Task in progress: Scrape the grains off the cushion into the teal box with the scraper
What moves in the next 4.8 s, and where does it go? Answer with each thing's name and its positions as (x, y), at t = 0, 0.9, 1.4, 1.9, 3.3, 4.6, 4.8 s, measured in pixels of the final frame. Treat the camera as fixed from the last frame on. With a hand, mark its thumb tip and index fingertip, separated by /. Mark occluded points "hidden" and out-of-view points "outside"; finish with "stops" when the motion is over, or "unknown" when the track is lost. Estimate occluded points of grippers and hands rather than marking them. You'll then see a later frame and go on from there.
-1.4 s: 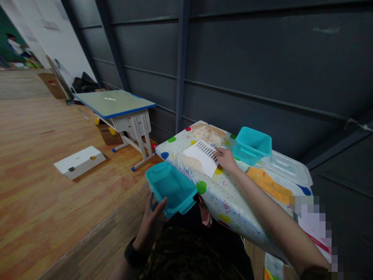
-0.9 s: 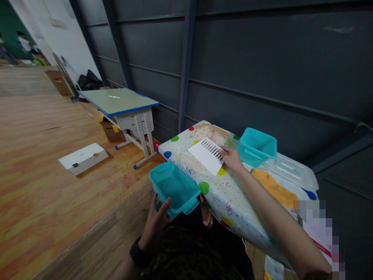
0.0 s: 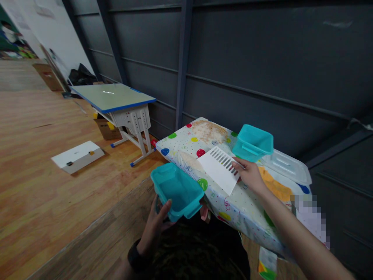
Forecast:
white slotted scraper: (220, 169) (212, 162) (220, 159) (218, 160) (209, 168) (213, 154) (208, 158)
pile of white rice grains: (192, 163) (185, 161) stops
right hand: (230, 161)/(227, 160) (224, 156)/(222, 153) (227, 155)/(230, 151) (228, 156)/(227, 153) (218, 162)/(215, 158) (220, 151)/(219, 148) (215, 153)/(215, 150)

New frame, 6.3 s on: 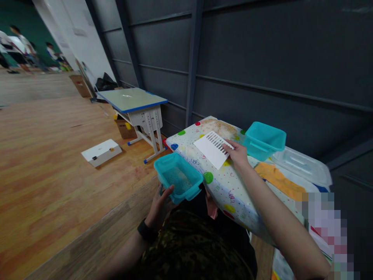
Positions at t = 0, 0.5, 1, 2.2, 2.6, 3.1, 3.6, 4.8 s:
white slotted scraper: (213, 149) (207, 156) (205, 154) (201, 155) (201, 148) (200, 151) (198, 154) (215, 137)
right hand: (220, 144)/(221, 141) (213, 150)/(214, 146) (214, 147)/(213, 143) (207, 148)/(208, 144) (207, 142)/(209, 139) (206, 145)/(207, 141) (205, 147)/(206, 145) (228, 144)/(222, 141)

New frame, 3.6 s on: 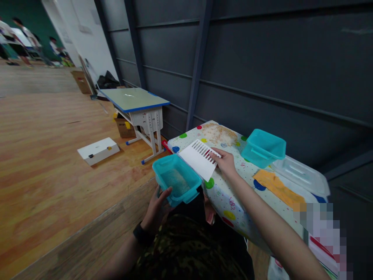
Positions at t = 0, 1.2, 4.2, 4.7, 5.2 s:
teal plastic box: (263, 149) (263, 149) (311, 140) (349, 151) (292, 147)
white slotted scraper: (199, 159) (216, 142) (320, 220) (360, 238) (331, 231)
right hand: (207, 152)/(207, 149) (229, 150)/(223, 146) (299, 165)/(302, 168) (335, 177)/(334, 179) (298, 192)/(289, 183)

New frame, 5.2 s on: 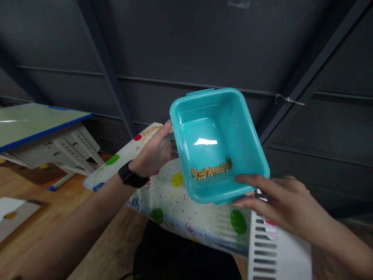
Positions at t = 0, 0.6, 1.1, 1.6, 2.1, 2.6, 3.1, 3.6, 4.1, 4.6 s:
teal plastic box: (218, 145) (140, 215) (93, 258) (112, 248) (114, 244) (111, 244) (111, 248) (111, 248) (116, 251) (116, 249)
white slotted scraper: (279, 249) outside (167, 135) (153, 153) (152, 155) (149, 159) (141, 162) (155, 157) (157, 161) (153, 169)
right hand: (238, 202)/(231, 185) (131, 220)/(123, 200) (181, 134)/(184, 134) (167, 156)/(163, 153) (168, 160)/(158, 156) (165, 163)/(155, 161) (163, 170)/(149, 166) (169, 165)/(161, 162) (171, 167)/(164, 165) (173, 173)/(160, 171)

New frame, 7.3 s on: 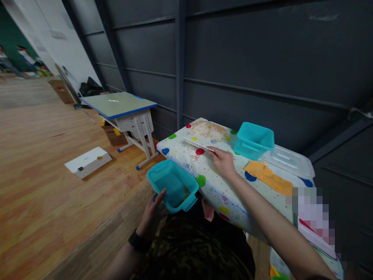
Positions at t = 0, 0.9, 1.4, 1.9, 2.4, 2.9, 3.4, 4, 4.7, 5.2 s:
teal plastic box: (173, 186) (173, 187) (174, 187) (177, 189) stops
white slotted scraper: (199, 145) (196, 150) (198, 151) (200, 153) (194, 160) (195, 163) (215, 143) (215, 144) (215, 147) (215, 148)
right hand: (209, 152)/(204, 150) (209, 156)/(203, 154) (210, 155)/(206, 154) (212, 156)/(207, 157) (208, 164)/(203, 163) (207, 169)/(203, 171) (224, 144)/(222, 146) (225, 146)/(223, 147) stops

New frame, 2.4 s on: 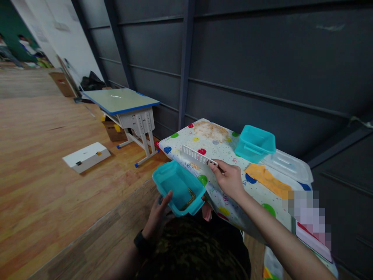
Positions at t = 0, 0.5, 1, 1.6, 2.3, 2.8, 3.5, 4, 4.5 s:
white slotted scraper: (197, 159) (198, 162) (217, 144) (217, 145) (217, 148) (217, 149) (216, 150) (212, 153) (214, 169)
right hand: (211, 164)/(206, 163) (210, 169)/(205, 171) (226, 145)/(224, 148) (227, 147)/(225, 148) (228, 149)/(226, 150) (228, 149)/(227, 150) (227, 150)/(226, 152) (225, 152)/(224, 155) (228, 172)/(224, 173)

